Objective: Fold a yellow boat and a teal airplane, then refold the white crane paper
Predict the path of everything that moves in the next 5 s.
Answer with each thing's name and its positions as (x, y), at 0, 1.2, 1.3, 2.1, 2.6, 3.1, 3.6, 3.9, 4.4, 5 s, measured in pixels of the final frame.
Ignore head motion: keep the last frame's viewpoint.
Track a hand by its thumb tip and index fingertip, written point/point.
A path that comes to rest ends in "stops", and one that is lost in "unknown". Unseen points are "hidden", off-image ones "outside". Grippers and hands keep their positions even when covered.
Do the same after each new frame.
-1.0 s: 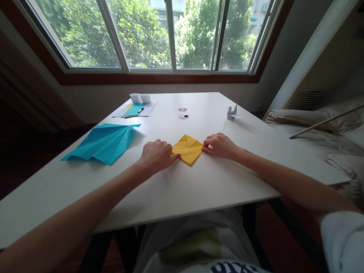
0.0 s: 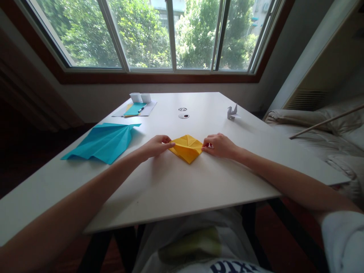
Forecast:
yellow origami paper: (187, 148) (187, 147) (187, 147) (186, 149) (188, 139) (193, 139) (190, 149) stops
left hand: (181, 146)/(173, 147) (179, 143)/(174, 142) (178, 144)/(174, 141) (180, 150)/(183, 143) (177, 143)/(176, 139) (175, 140)/(176, 140) (173, 151)/(176, 152) (172, 153)/(176, 153) (176, 157)/(177, 156) (176, 157)/(178, 155)
right hand: (203, 148)/(205, 149) (202, 149)/(201, 143) (202, 150)/(201, 143) (201, 151)/(198, 147) (204, 140)/(202, 138) (209, 137)/(208, 136) (207, 148)/(205, 148) (208, 151)/(204, 151) (206, 155)/(206, 152) (205, 154)/(206, 153)

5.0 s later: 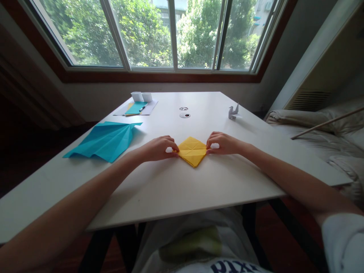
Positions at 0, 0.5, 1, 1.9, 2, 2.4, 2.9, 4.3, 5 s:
left hand: (178, 156)/(180, 154) (180, 151)/(179, 153) (179, 147)/(181, 144) (177, 150)/(185, 152) (175, 150)/(182, 153) (170, 153)/(174, 154) (177, 155)/(180, 148) (176, 147)/(179, 148) (183, 148)/(181, 151)
right hand: (207, 153)/(208, 152) (207, 149)/(209, 151) (206, 145)/(201, 140) (210, 148)/(205, 151) (212, 148)/(207, 151) (214, 149)/(210, 151) (211, 150)/(206, 149) (208, 157)/(200, 147) (206, 152)/(207, 153)

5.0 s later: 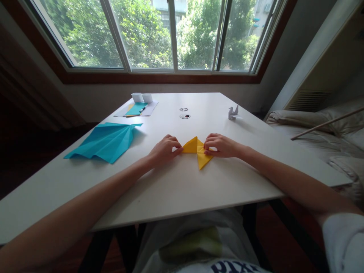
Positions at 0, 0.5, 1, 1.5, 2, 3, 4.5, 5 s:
yellow origami paper: (197, 150) (195, 149) (196, 151) (197, 152) (197, 153) (194, 152) (194, 143) (194, 148)
left hand: (183, 149)/(182, 152) (182, 148)/(180, 150) (184, 150)/(185, 151) (189, 158)/(193, 153) (189, 158)/(194, 154) (187, 159)/(189, 152) (182, 140)/(181, 142) (183, 149)/(179, 154)
right hand: (206, 153)/(207, 154) (204, 153)/(195, 153) (204, 152)/(194, 153) (203, 153)/(195, 153) (199, 151)/(194, 144) (205, 160)/(198, 155) (207, 143)/(202, 138) (205, 145)/(201, 144)

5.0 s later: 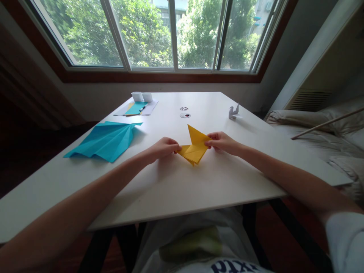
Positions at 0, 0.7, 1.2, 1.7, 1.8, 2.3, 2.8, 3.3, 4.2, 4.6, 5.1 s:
yellow origami paper: (195, 148) (195, 150) (194, 155) stops
left hand: (183, 148)/(179, 153) (183, 152)/(188, 155) (187, 156)/(190, 154) (187, 157)/(195, 157) (187, 157)/(195, 157) (187, 160)/(201, 160) (182, 161)/(197, 165) (180, 160)/(197, 164) (185, 159)/(196, 155) (187, 151)/(184, 151) (191, 147)/(189, 147)
right hand: (205, 144)/(202, 143) (205, 148)/(202, 144) (208, 150)/(201, 153) (209, 152)/(200, 154) (209, 152)/(200, 154) (208, 152)/(200, 155) (204, 154)/(196, 152) (208, 153)/(201, 152) (201, 155)/(198, 149) (203, 155)/(198, 148) (202, 150)/(200, 149)

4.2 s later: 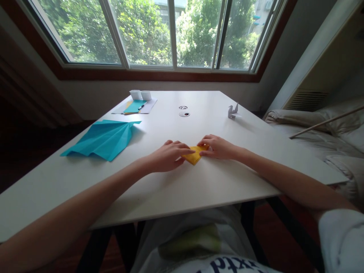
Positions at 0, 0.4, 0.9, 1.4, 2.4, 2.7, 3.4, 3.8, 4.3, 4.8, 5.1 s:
yellow origami paper: (194, 154) (194, 154) (195, 153) (198, 135) (197, 137) (196, 138) (191, 140) (191, 140) (193, 141) (195, 139) (194, 135)
left hand: (184, 157)/(195, 154) (185, 149)/(183, 150) (190, 145)/(188, 145) (193, 145)/(194, 140) (197, 140)/(196, 129) (197, 141)/(194, 129) (190, 140)/(188, 129) (194, 141)/(188, 129) (193, 143)/(190, 129) (191, 142)/(188, 132) (187, 136)/(188, 134)
right hand: (200, 154)/(197, 148) (202, 154)/(197, 147) (201, 148)/(199, 147) (201, 138)/(201, 136) (197, 147)/(196, 131) (197, 148)/(195, 130) (196, 146)/(195, 132) (197, 144)/(194, 134) (199, 140)/(193, 132) (200, 135)/(196, 135) (201, 134)/(196, 135)

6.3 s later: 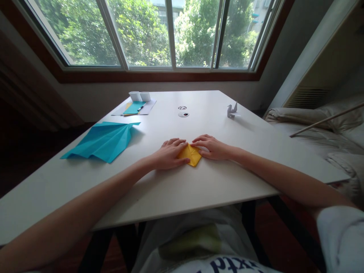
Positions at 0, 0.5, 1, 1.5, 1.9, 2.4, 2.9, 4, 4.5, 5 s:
left hand: (190, 160)/(190, 144) (189, 162)/(189, 141) (188, 164)/(187, 141) (186, 161)/(194, 155) (187, 161)/(194, 159) (184, 158)/(188, 157) (182, 151)/(186, 152) (183, 151)/(194, 151) stops
right hand: (200, 151)/(190, 146) (196, 156)/(188, 144) (194, 163)/(188, 144) (197, 152)/(191, 143) (199, 155)/(196, 155) (202, 161)/(197, 154) (200, 148)/(197, 152) (198, 146)/(190, 144) (200, 148)/(194, 147) (205, 152)/(198, 153)

